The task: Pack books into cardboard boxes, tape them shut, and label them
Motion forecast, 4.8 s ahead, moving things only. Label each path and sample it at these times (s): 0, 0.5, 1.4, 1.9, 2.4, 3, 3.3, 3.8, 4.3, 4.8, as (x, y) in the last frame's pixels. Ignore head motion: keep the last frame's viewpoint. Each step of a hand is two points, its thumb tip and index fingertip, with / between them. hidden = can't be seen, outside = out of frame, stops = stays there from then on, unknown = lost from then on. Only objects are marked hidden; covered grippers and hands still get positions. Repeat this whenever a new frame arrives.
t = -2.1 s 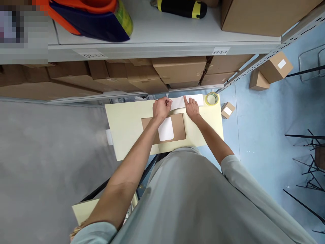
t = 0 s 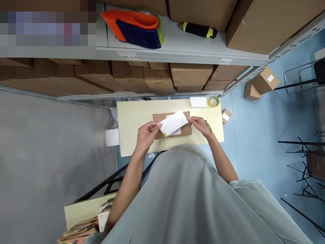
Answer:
white adhesive label: (173, 123) (169, 129) (165, 131) (163, 138) (169, 138) (167, 141) (161, 141) (144, 132) (51, 144) outside
glossy label backing paper: hidden hidden hidden hidden hidden hidden hidden (162, 132) (111, 128) (57, 110)
left hand: (163, 124)/(160, 126) (155, 129)/(156, 129) (150, 134)/(152, 126) (164, 145)/(167, 136) (169, 145)/(172, 137) (165, 149)/(170, 141) (155, 143)/(158, 144) (130, 132)/(134, 135) (18, 159)/(32, 161) outside/(15, 185)
right hand: (187, 117)/(186, 123) (180, 133)/(184, 135) (169, 136)/(174, 138) (166, 147)/(169, 144) (172, 146)/(173, 144) (166, 146)/(167, 146) (162, 146)/(164, 145) (170, 135)/(172, 137) (121, 119)/(132, 121) (64, 118)/(57, 116)

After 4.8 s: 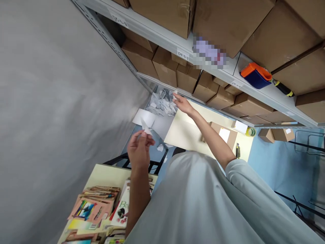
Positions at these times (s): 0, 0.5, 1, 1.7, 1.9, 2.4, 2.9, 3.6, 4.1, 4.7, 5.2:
white adhesive label: (147, 124) (213, 127) (233, 137) (222, 150) (227, 147) (226, 140) (222, 137) stops
left hand: (147, 131)/(145, 133) (209, 138)/(208, 139) (228, 146)/(226, 146) (228, 145)/(224, 142) (229, 145)/(224, 142) (222, 142)/(218, 143) (216, 139)/(214, 141) stops
right hand: (174, 100)/(172, 97) (221, 127)/(215, 131) (238, 143)/(234, 145) (232, 154)/(229, 155) (239, 150)/(235, 151) (231, 143)/(229, 145) (226, 141)/(225, 143) stops

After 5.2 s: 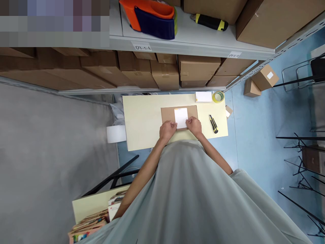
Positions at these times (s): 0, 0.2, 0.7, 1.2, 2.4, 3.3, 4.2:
left hand: (176, 124)/(175, 128) (176, 124)/(175, 128) (175, 124)/(175, 127) (176, 124)/(176, 127) (179, 127)/(177, 110) (178, 127)/(178, 115) (180, 128)/(177, 110)
right hand: (188, 121)/(187, 123) (188, 121)/(187, 123) (188, 121)/(187, 123) (186, 122)/(187, 123) (184, 123)/(186, 110) (186, 129)/(184, 113) (184, 123)/(187, 111)

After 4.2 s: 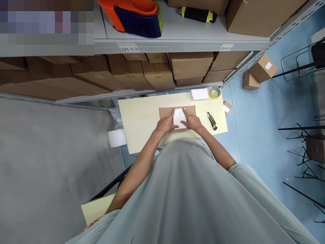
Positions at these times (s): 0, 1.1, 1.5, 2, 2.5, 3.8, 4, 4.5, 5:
white adhesive label: (179, 118) (179, 118) (179, 118) (179, 118) (177, 118) hidden hidden (179, 126) (178, 119)
left hand: (178, 127)/(173, 110) (173, 132)/(175, 130) (174, 121)/(170, 112) (173, 134)/(176, 134) (170, 136)/(166, 130) (152, 125)/(155, 123) (157, 131)/(157, 127) (164, 132)/(161, 126) (163, 128)/(160, 123)
right hand: (181, 122)/(183, 109) (185, 128)/(185, 129) (180, 119)/(181, 109) (187, 130)/(185, 130) (191, 131)/(193, 120) (197, 116)/(195, 114) (195, 125)/(194, 120) (193, 124)/(193, 120) (193, 121)/(193, 117)

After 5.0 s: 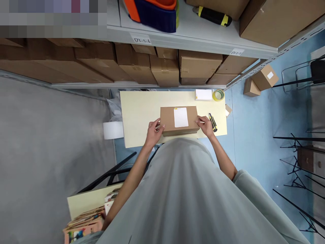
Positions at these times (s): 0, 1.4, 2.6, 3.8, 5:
small taped cardboard box: (179, 120) (178, 115) (177, 113) (177, 113) (179, 118)
left hand: (164, 125)/(161, 119) (165, 124)/(159, 115) (171, 124)/(162, 111) (156, 120)/(161, 120) (163, 118)/(160, 117)

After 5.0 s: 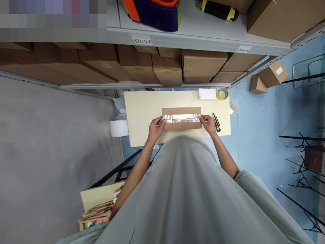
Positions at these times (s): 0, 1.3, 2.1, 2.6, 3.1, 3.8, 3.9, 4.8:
small taped cardboard box: (182, 119) (196, 121) (184, 120) (184, 119) (184, 117) (184, 117) (183, 117) (210, 122)
left hand: (166, 120)/(164, 117) (182, 124)/(180, 116) (174, 128)/(174, 124) (173, 116)/(165, 107) (178, 104)/(176, 98) (169, 118)/(167, 112) (169, 118)/(166, 111) (201, 136)/(199, 121)
right hand: (198, 116)/(199, 117) (209, 118)/(205, 117) (200, 129)/(199, 120) (193, 132)/(195, 126) (192, 132)/(193, 126) (192, 130)/(191, 126) (193, 128)/(193, 123) (219, 141)/(219, 134)

